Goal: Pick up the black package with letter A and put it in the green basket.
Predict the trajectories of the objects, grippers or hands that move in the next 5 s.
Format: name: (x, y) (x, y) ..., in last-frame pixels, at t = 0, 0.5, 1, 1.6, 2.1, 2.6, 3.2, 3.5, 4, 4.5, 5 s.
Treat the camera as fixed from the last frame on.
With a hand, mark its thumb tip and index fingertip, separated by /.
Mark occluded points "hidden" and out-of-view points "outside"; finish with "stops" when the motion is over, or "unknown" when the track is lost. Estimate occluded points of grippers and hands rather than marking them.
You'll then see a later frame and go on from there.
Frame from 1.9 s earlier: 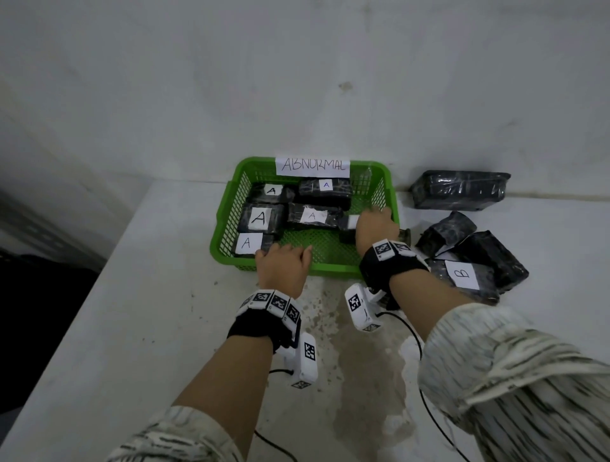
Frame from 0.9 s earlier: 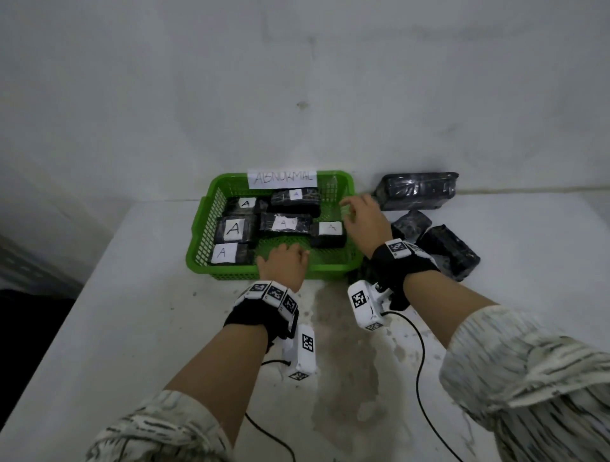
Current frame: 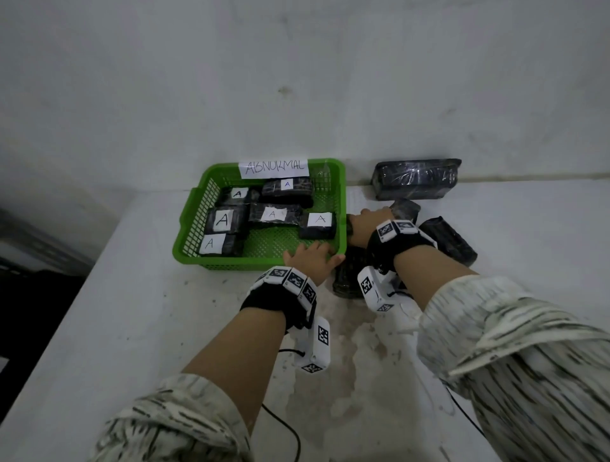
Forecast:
brownish-black package labeled A: (352, 227) (369, 218) (339, 244) (333, 278) (328, 249) (323, 243) (321, 254) (330, 262) (321, 259) (310, 255) (300, 252)
left hand: (342, 254)/(330, 253) (342, 257)/(331, 253) (327, 240)/(324, 238) (322, 272)/(318, 255) (316, 235)/(310, 238) (312, 236)/(307, 230) (320, 252)/(310, 230) (319, 251)/(317, 227) (314, 254)/(308, 237) (307, 262)/(297, 248) (307, 245)/(301, 239)
right hand: (339, 236)/(347, 222) (360, 227)/(363, 201) (352, 273)/(342, 228) (333, 263)/(330, 268) (316, 228)/(325, 233) (325, 249)/(325, 231) (333, 255)/(335, 249) (333, 246)/(321, 249) (322, 260)/(312, 246) (322, 250)/(320, 234) (329, 256)/(318, 248)

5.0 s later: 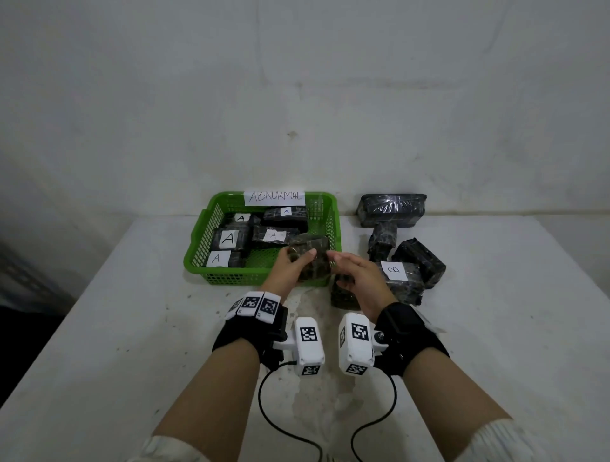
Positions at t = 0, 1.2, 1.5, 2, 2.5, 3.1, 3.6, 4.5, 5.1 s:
brownish-black package labeled A: (310, 256) (326, 258) (323, 263) (330, 273) (322, 264) (327, 266) (331, 267) (336, 259) (326, 264)
left hand: (316, 249)/(309, 248) (320, 260)/(312, 245) (314, 270)/(309, 245) (326, 262)/(323, 255) (320, 260)/(314, 241) (314, 248)/(326, 257) (330, 256)/(334, 253) (331, 261)/(330, 239) (325, 256)/(317, 253)
right hand: (335, 258)/(326, 252) (326, 270)/(324, 250) (334, 254)/(329, 248) (323, 265)/(344, 261) (328, 259)/(336, 248) (334, 261)/(337, 249) (333, 258)/(337, 246) (338, 253)/(344, 240) (330, 254)/(322, 254)

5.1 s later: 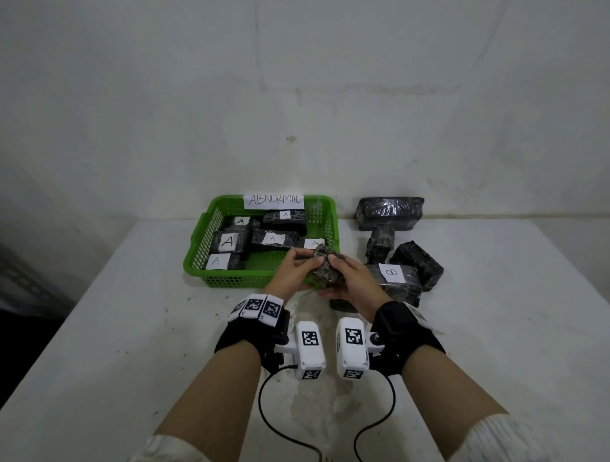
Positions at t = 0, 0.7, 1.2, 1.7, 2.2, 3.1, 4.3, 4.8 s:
brownish-black package labeled A: (324, 267) (330, 268) (329, 270) (319, 265) (326, 263) (318, 266) (265, 254) (256, 261)
left hand: (323, 258)/(315, 255) (327, 272)/(320, 257) (327, 273)/(319, 244) (301, 242)/(320, 258) (319, 257)/(319, 258) (313, 281)/(306, 248) (240, 256)/(239, 249) (253, 268)/(243, 276)
right hand: (328, 256)/(320, 256) (327, 254)/(324, 260) (336, 242)/(322, 267) (315, 269)/(319, 235) (330, 254)/(327, 247) (332, 248)/(336, 252) (275, 249)/(281, 246) (260, 265)/(267, 267)

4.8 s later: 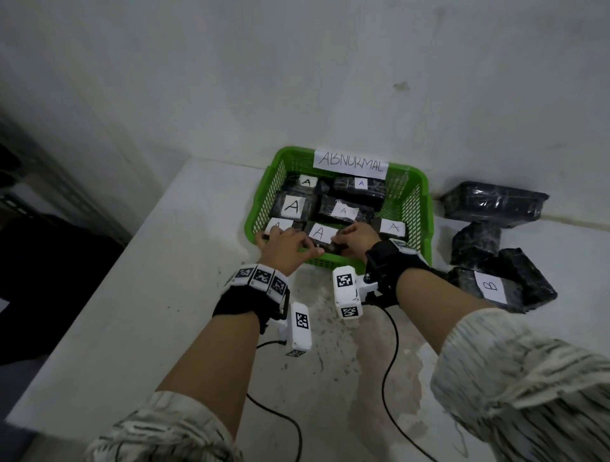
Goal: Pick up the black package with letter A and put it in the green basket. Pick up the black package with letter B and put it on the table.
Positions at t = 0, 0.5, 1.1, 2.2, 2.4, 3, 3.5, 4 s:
black package labeled B: (476, 245) (476, 245) (476, 245) (483, 233) (480, 240) (439, 248) (444, 280) (434, 272)
left hand: (323, 248)/(309, 253) (322, 246)/(308, 253) (424, 256)/(409, 241) (447, 271)/(428, 221) (473, 273)/(480, 209) (449, 233)/(423, 224) (441, 282)/(422, 261) (433, 259)/(416, 248)
right hand: (327, 242)/(335, 246) (342, 227)/(357, 243) (459, 235)/(464, 222) (515, 221)/(498, 228) (515, 217)/(488, 238) (466, 235)/(451, 235) (447, 262)/(459, 247) (450, 254)/(448, 249)

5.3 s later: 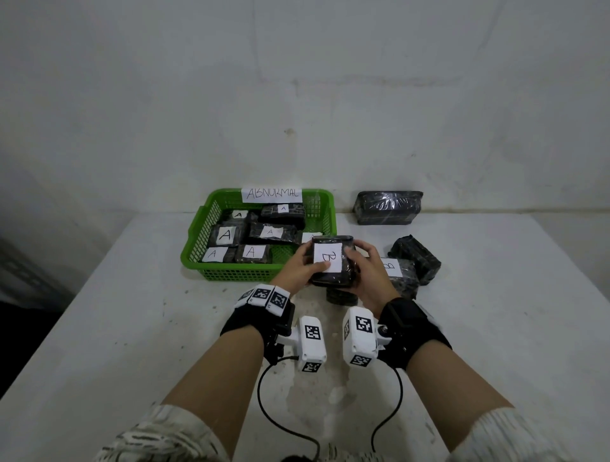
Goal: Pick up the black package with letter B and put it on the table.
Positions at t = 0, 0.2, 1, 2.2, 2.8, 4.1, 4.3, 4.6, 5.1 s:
left hand: (329, 264)/(317, 242) (325, 266)/(312, 238) (324, 251)/(327, 248) (326, 275)/(322, 248) (324, 248)/(324, 242) (321, 245)/(318, 249) (323, 251)/(313, 250) (325, 251)/(319, 250) (313, 255)/(303, 239)
right hand: (344, 250)/(347, 241) (337, 252)/(351, 242) (333, 247)/(334, 245) (333, 274)/(346, 245) (349, 244)/(340, 244) (325, 258)/(329, 238) (324, 262)/(329, 238) (320, 272)/(331, 236) (328, 258)/(339, 236)

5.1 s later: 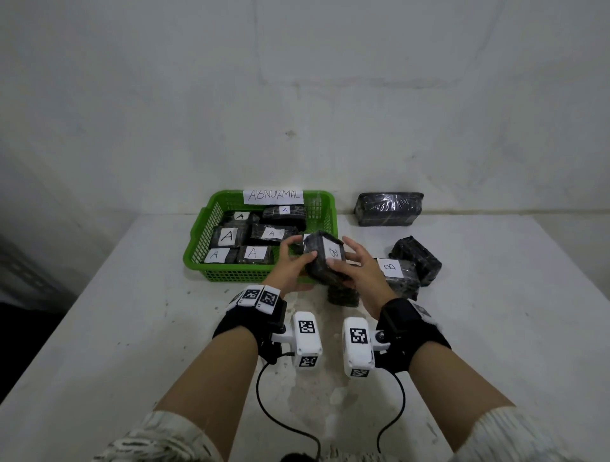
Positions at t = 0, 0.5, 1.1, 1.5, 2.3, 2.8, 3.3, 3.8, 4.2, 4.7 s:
left hand: (315, 255)/(304, 240) (315, 263)/(315, 249) (321, 241)/(327, 247) (327, 248)/(320, 247) (316, 243)/(315, 249) (328, 247)/(324, 247) (330, 249)/(320, 246) (298, 235)/(310, 242) (315, 238)/(317, 240) (322, 243)/(321, 248)
right hand: (329, 258)/(340, 237) (342, 247)/(356, 235) (326, 264)/(327, 239) (324, 266)/(327, 238) (328, 247)/(330, 238) (325, 258)/(327, 242) (321, 270)/(347, 231) (348, 253)/(350, 247) (332, 252)/(329, 246) (320, 267)/(324, 244)

